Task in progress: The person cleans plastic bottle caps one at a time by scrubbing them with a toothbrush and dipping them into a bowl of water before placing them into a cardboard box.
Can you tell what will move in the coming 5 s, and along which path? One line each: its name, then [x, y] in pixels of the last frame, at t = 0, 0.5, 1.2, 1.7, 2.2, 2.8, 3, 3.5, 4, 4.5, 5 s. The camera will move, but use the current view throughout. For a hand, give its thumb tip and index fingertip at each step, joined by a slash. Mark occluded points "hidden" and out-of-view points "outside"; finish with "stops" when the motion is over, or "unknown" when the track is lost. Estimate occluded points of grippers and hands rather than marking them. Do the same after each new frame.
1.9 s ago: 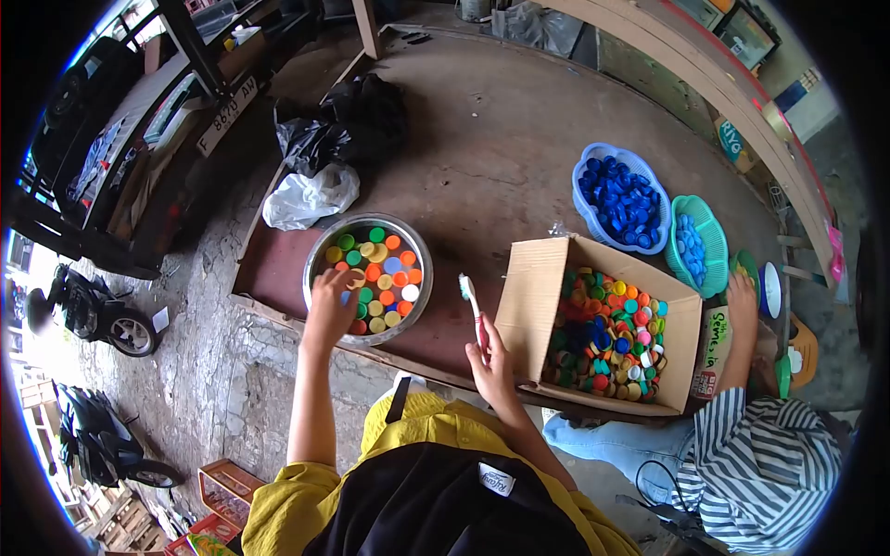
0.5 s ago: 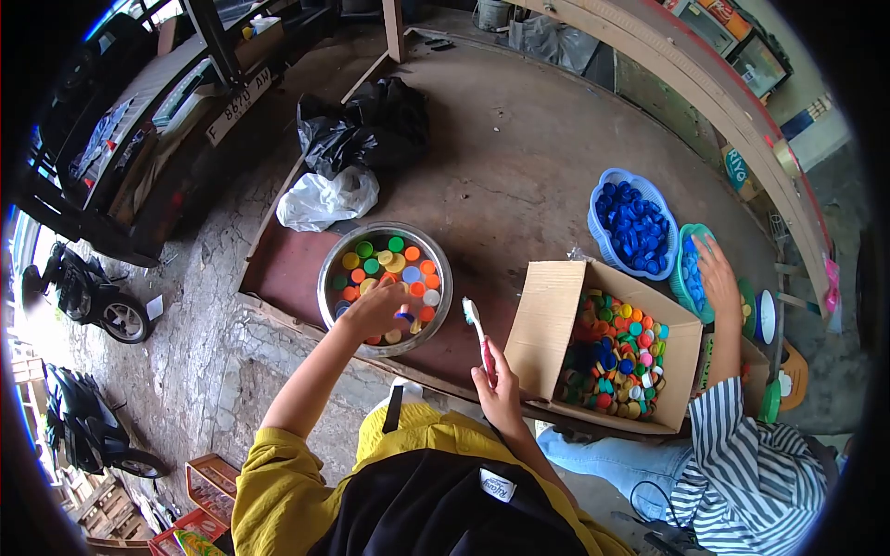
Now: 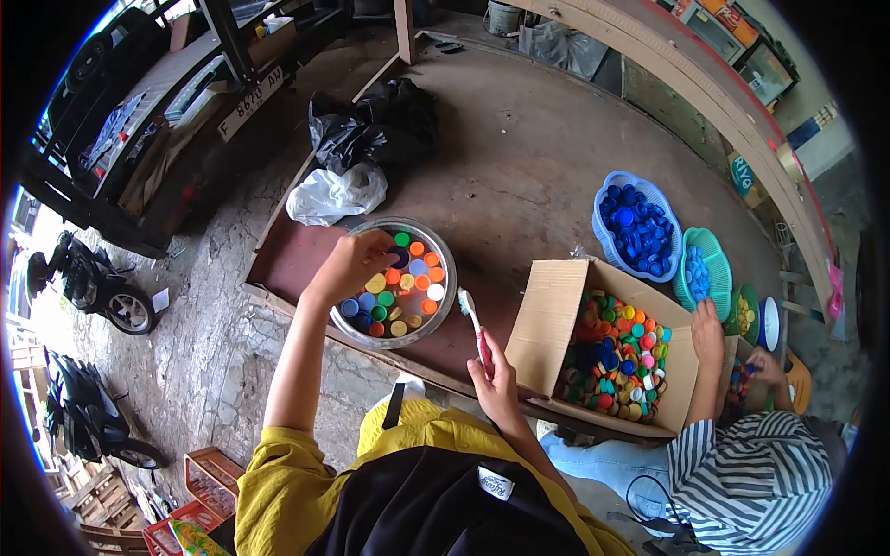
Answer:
pink and white toothbrush: [477, 328] [478, 326] [442, 288] [450, 291] [448, 296] [432, 302] [443, 291] [438, 288] [455, 289] [434, 308] [422, 311]
dark blue bottle cap: [398, 257] [401, 269] [405, 286] [409, 292] [409, 287] [406, 283] [408, 281] [405, 285] [406, 286] [410, 287] [398, 289]
left hand: [397, 260]/[393, 248] [388, 268]/[380, 259] [399, 289]/[395, 293] [399, 294]/[404, 295] [394, 289]/[401, 288] [404, 290]/[408, 278] [407, 295]/[410, 282] [400, 295]/[406, 283] [402, 297]/[402, 280] [407, 291]/[407, 274] [382, 289]/[401, 280]
right hand: [470, 361]/[482, 329] [474, 360]/[484, 330] [462, 319]/[450, 287] [468, 326]/[458, 291] [469, 328]/[458, 298] [454, 341]/[440, 308] [460, 328]/[452, 292] [464, 319]/[443, 288] [467, 315]/[456, 287] [447, 340]/[439, 307] [447, 343]/[432, 312]

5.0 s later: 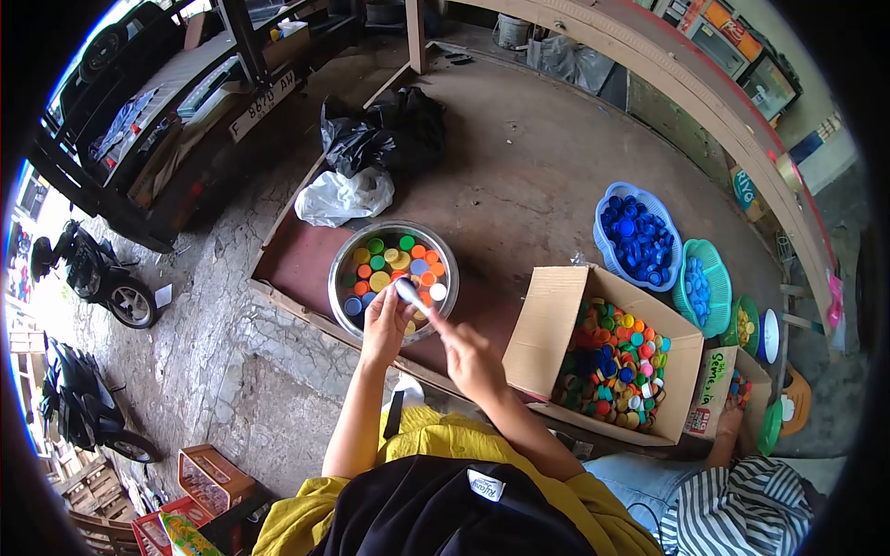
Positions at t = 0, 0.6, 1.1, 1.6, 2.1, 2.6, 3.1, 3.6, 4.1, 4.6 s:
pink and white toothbrush: [424, 309] [447, 282] [446, 285] [462, 278] [515, 309] [604, 371] [495, 337] [473, 332] [486, 336] [491, 339]
dark blue bottle cap: [402, 288] [407, 282] [408, 287] [415, 287] [473, 304] hidden hidden hidden hidden hidden
dark blue bottle cap: hidden hidden [366, 315] [366, 315] [366, 315] [366, 315] [366, 315] [366, 299] [400, 264] [400, 241]
left hand: [386, 287]/[405, 280] [385, 282]/[409, 274] [387, 282]/[412, 277] [395, 281]/[419, 278] [458, 294]/[480, 294] [602, 370]/[619, 322] [361, 312]/[367, 304] [365, 298]/[367, 291] [392, 262]/[396, 257] [404, 254]/[391, 221]
right hand: [447, 342]/[434, 309] [462, 321]/[455, 285] [462, 322]/[456, 286] [475, 313]/[470, 278] [513, 345]/[527, 313] [592, 404]/[606, 381] [500, 368]/[504, 341] [478, 362]/[479, 334] [492, 366]/[493, 341] [497, 370]/[499, 344]

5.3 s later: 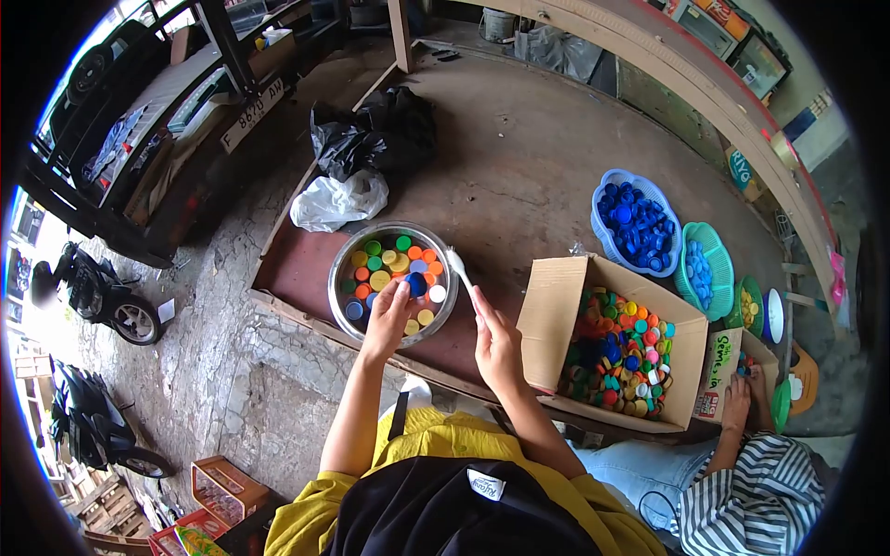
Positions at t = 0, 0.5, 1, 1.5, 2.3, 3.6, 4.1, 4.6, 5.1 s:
pink and white toothbrush: [467, 284] [479, 281] [488, 289] [466, 297] [487, 294] [549, 325] [545, 315] [543, 383] [547, 363]
dark blue bottle cap: [414, 285] [426, 285] [443, 281] [442, 275] [453, 278] [535, 312] [525, 320] [582, 341] hidden
left hand: [401, 283]/[417, 278] [403, 277]/[430, 283] [419, 274]/[442, 272] [438, 289]/[434, 262] [443, 295]/[436, 268] [511, 327]/[459, 249] [508, 338]/[444, 250] [556, 353]/[554, 287] [475, 329]/[482, 300]
right hand: [482, 321]/[476, 285] [492, 320]/[489, 285] [499, 329]/[498, 295] [485, 332]/[482, 301] [499, 328]/[501, 294] [573, 357]/[565, 327] [570, 357]/[559, 323] [554, 412]/[557, 389] [551, 390]/[554, 367]

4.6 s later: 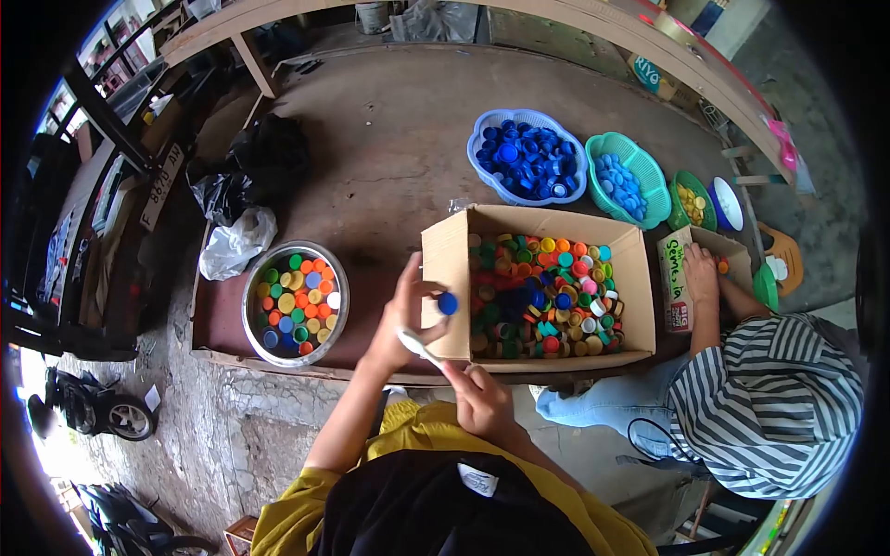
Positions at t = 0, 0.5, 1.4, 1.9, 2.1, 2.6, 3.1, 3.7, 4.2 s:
pink and white toothbrush: [431, 357] [432, 335] [365, 323] [376, 327] [386, 326] [381, 322] [320, 305] [312, 302] [312, 313]
dark blue bottle cap: [288, 341] [288, 341] [283, 337] [250, 274] [275, 280] [283, 291] [299, 305] [296, 309] [295, 311]
left hand: [448, 321]/[416, 255] [362, 322]/[356, 293] [286, 348]/[280, 331] [257, 286]/[251, 264] [282, 289]/[279, 270] [285, 301]/[283, 280] [293, 315]/[295, 294] [289, 318]/[292, 301] [280, 315]/[297, 302]
right hand: [461, 384]/[444, 361] [449, 362]/[437, 338] [392, 349]/[370, 324] [402, 352]/[383, 330] [412, 350]/[394, 329] [409, 349]/[388, 325] [356, 330]/[332, 300] [346, 327]/[319, 303] [347, 334]/[316, 313]

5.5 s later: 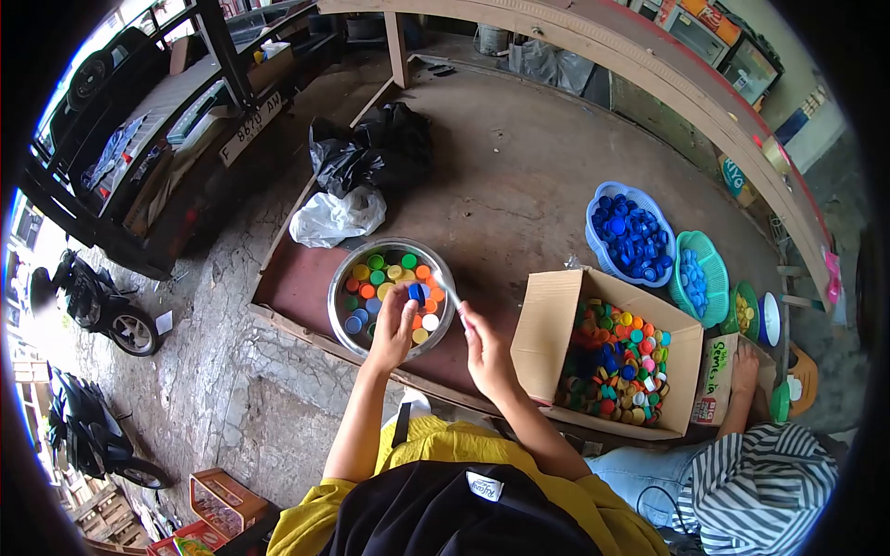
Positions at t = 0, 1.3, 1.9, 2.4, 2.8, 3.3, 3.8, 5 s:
pink and white toothbrush: [455, 299] [429, 305] [456, 299] [547, 383] [573, 390] [506, 368] [464, 355] [457, 354]
dark blue bottle cap: [414, 293] [399, 301] [404, 304] [548, 346] hidden hidden hidden hidden
left hand: [415, 301]/[415, 285] [406, 316]/[351, 263] [414, 317]/[358, 261] [542, 363]/[533, 292] [546, 355]/[558, 316] [374, 316]/[383, 314] [366, 338]/[379, 333] [365, 349]/[376, 336]
right hand: [465, 331]/[461, 306] [461, 334]/[440, 307] [485, 335]/[467, 304] [549, 409]/[558, 386] [569, 413]/[578, 395] [516, 396]/[514, 375] [478, 383]/[473, 361] [467, 381]/[464, 357]

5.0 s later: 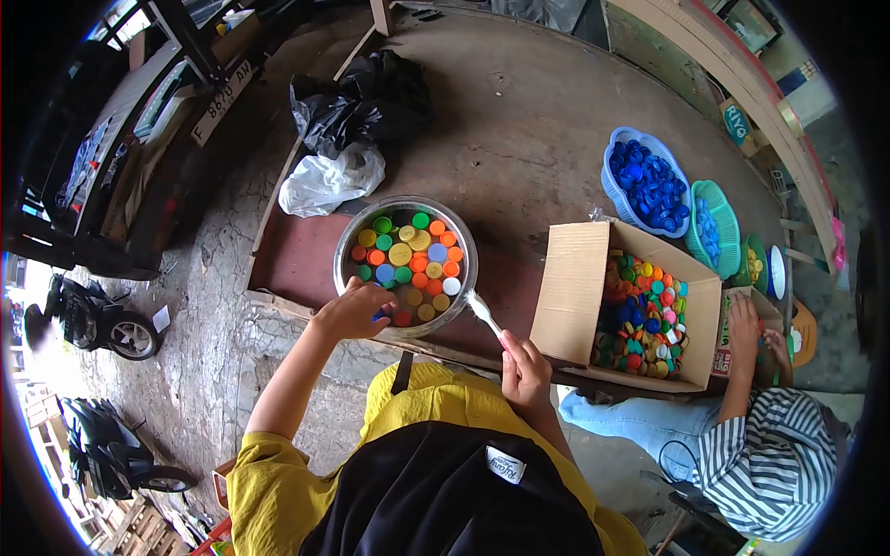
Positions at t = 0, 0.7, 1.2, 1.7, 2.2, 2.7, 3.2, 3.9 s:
pink and white toothbrush: [492, 325] [490, 329] [492, 327] [504, 326] [499, 293] [462, 270] stops
dark blue bottle cap: [380, 316] [384, 297] [387, 236] [385, 225] [432, 272] [429, 273] stops
left hand: [383, 326]/[394, 310] [383, 301]/[391, 292] [389, 246]/[398, 219] [390, 240]/[388, 187] [436, 288]/[389, 212] [430, 289]/[356, 224] stops
right hand: [505, 353]/[502, 329] [504, 356]/[502, 333] [506, 356]/[503, 333] [515, 355]/[514, 331] [513, 328]/[513, 299] [486, 302]/[473, 272] [484, 309]/[468, 281] [482, 304]/[478, 276]

